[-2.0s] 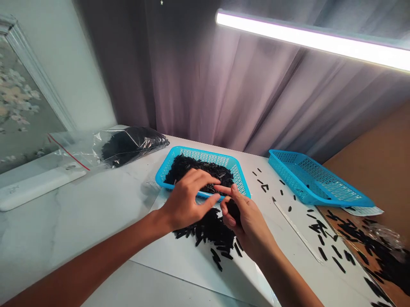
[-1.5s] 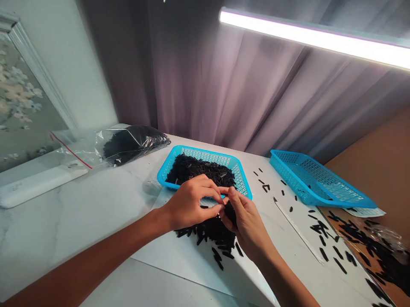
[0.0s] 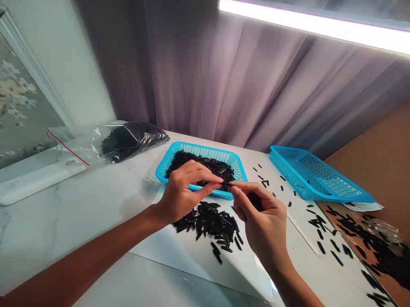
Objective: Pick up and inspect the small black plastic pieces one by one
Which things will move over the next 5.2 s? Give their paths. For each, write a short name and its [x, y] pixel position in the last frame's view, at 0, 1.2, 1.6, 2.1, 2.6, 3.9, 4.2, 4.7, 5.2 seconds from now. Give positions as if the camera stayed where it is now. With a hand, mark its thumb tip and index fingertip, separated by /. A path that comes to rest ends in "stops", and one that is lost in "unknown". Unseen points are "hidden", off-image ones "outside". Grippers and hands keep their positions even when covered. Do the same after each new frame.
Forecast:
small black plastic piece: hidden hidden hidden hidden [221, 185] [228, 188] stops
handful of black plastic pieces: [254, 200] [250, 200] [227, 211] [224, 213] [242, 198] [255, 204] [256, 204] [254, 204] [252, 203]
left hand: [220, 183]/[222, 182] [214, 178]/[217, 178] [225, 210]/[226, 204] [215, 194]/[221, 195] [216, 185]/[220, 183] [225, 188]/[224, 186] [225, 188]/[225, 186] [226, 188]/[223, 190] [224, 187]/[222, 194]
right hand: [233, 187]/[229, 187] [231, 182]/[227, 185] [226, 182]/[215, 183] [214, 188]/[209, 185] [225, 184]/[224, 188] [233, 190]/[232, 190] [235, 190]/[234, 192] [234, 189]/[230, 193] [233, 189]/[229, 197]

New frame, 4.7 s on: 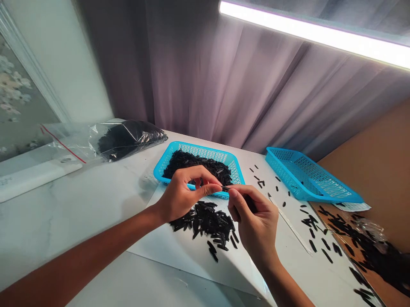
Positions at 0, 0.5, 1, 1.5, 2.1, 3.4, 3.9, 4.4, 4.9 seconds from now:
white craft knife: [290, 224] [290, 224] [290, 224] [290, 224] [290, 224] [299, 236] [289, 267] [277, 278] [278, 276]
small black plastic piece: [225, 188] [224, 188] hidden hidden hidden hidden hidden [231, 215] [232, 216]
handful of black plastic pieces: [249, 203] [247, 203] [223, 206] [204, 220] hidden hidden hidden hidden hidden
left hand: [223, 187]/[220, 190] [221, 186]/[219, 194] [211, 174]/[211, 176] [211, 178]/[207, 171] [215, 182]/[213, 182] [231, 207]/[228, 210] [229, 208]/[225, 207] [230, 210]/[226, 211] [230, 213]/[228, 216]
right hand: [231, 189]/[226, 193] [230, 188]/[226, 197] [209, 198]/[208, 190] [190, 215]/[192, 213] [237, 213]/[233, 210] [269, 211]/[256, 204] [254, 223]/[250, 214] [243, 236]/[244, 233] [240, 237]/[246, 241]

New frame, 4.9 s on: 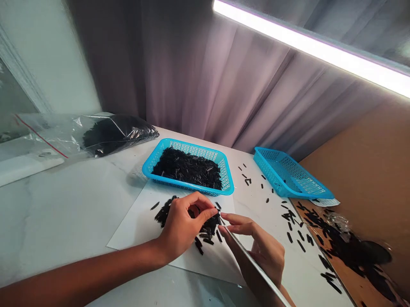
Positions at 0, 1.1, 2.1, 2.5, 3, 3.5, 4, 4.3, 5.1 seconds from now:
white craft knife: [255, 264] [239, 275] [260, 267] [263, 267] [258, 271] [250, 273] [258, 269] [255, 271] [261, 268]
small black plastic piece: [218, 211] [220, 216] [225, 215] [225, 216] [221, 220] [221, 221] [224, 214] stops
left hand: [216, 208]/[214, 211] [222, 214]/[211, 210] [223, 213]/[214, 210] [224, 211]/[214, 210] [224, 210]/[216, 210] [225, 211]/[221, 216] [223, 215]/[220, 202] [223, 213]/[220, 204] [221, 214]/[217, 204]
right hand: [224, 230]/[229, 234] [226, 233]/[221, 240] [232, 227]/[238, 240] [231, 232]/[239, 241] [227, 234]/[232, 243] [226, 234]/[226, 241] [229, 227]/[232, 233] [232, 230]/[234, 242] [233, 230]/[238, 242]

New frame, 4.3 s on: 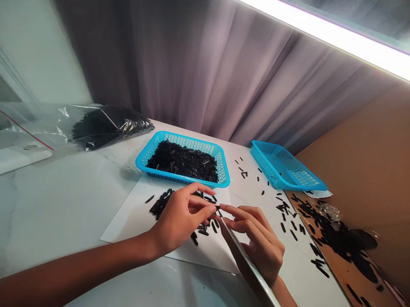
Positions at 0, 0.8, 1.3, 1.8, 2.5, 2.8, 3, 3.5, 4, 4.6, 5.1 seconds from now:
white craft knife: [248, 260] [254, 257] [253, 259] [232, 265] [260, 260] [251, 262] [251, 263] [249, 263] [246, 265] [258, 264] [255, 264]
left hand: [218, 205]/[215, 196] [216, 206]/[212, 196] [217, 207]/[214, 198] [213, 212]/[216, 206] [215, 211]/[208, 201] [217, 212]/[212, 200] [221, 215]/[215, 201] [219, 215]/[216, 203] [218, 216]/[216, 207] [217, 212]/[211, 205] [218, 212]/[211, 205]
right hand: [227, 222]/[228, 233] [228, 221]/[232, 233] [228, 222]/[228, 230] [221, 228]/[215, 233] [235, 218]/[237, 228] [229, 228]/[230, 239] [230, 229]/[230, 240] [232, 233]/[230, 243] [231, 230]/[227, 240] [229, 227]/[233, 239] [228, 232]/[231, 237]

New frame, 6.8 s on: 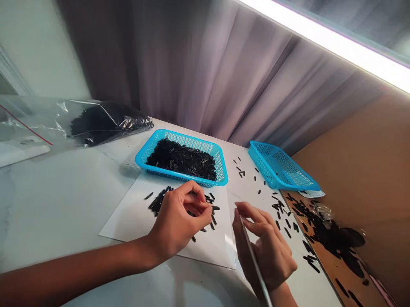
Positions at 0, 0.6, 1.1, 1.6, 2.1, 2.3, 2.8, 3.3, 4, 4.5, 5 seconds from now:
white craft knife: [254, 260] [244, 257] [237, 262] [260, 258] [263, 261] [269, 260] [271, 262] [241, 221] [247, 214] stops
small black plastic piece: [211, 206] [217, 209] [218, 212] [225, 213] [231, 222] [234, 226] [235, 231] hidden hidden hidden hidden
handful of black plastic pieces: hidden hidden hidden hidden hidden hidden hidden [200, 208] [196, 207] [190, 198] [204, 190]
left hand: [212, 211]/[202, 205] [216, 210]/[205, 202] [218, 214]/[207, 206] [222, 213]/[208, 203] [225, 220]/[212, 212] [228, 225]/[215, 215] [231, 231]/[218, 219] [180, 157]/[179, 160] [186, 190]/[194, 170] [154, 207]/[166, 192] [169, 195]/[174, 192]
right hand: [234, 218]/[234, 232] [226, 227]/[226, 234] [225, 226]/[222, 238] [240, 215]/[237, 209] [230, 224]/[231, 220] [233, 229]/[236, 225] [233, 232]/[238, 231] [246, 199]/[240, 192] [182, 236]/[192, 189] [185, 201]/[179, 194] [202, 175]/[198, 176]

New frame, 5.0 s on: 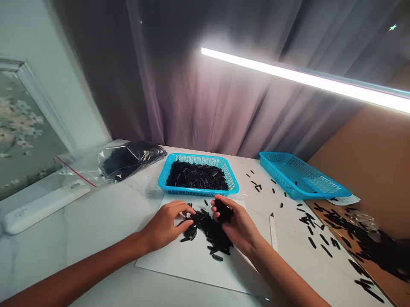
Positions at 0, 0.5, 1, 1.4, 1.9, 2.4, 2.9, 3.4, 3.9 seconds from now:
small black plastic piece: hidden hidden [213, 207] [214, 207] [217, 204] [220, 207] [221, 208] [223, 207] hidden
handful of black plastic pieces: [224, 211] [220, 220] [225, 222] [232, 223] [236, 220] [236, 223] [240, 222] [242, 220] [240, 213]
left hand: [192, 219]/[196, 216] [210, 211]/[213, 206] [210, 206]/[213, 207] [210, 206]/[212, 206] [213, 205]/[213, 205] [216, 205]/[220, 211] [216, 207]/[220, 211] [217, 207]/[221, 209] [216, 209]/[218, 205]
right hand: [219, 196]/[215, 198] [219, 207]/[210, 197] [219, 203]/[212, 206] [217, 204]/[216, 214] [222, 200]/[222, 215] [224, 201]/[224, 217] [224, 203]/[223, 215] [229, 199]/[227, 210] [232, 194]/[226, 196]

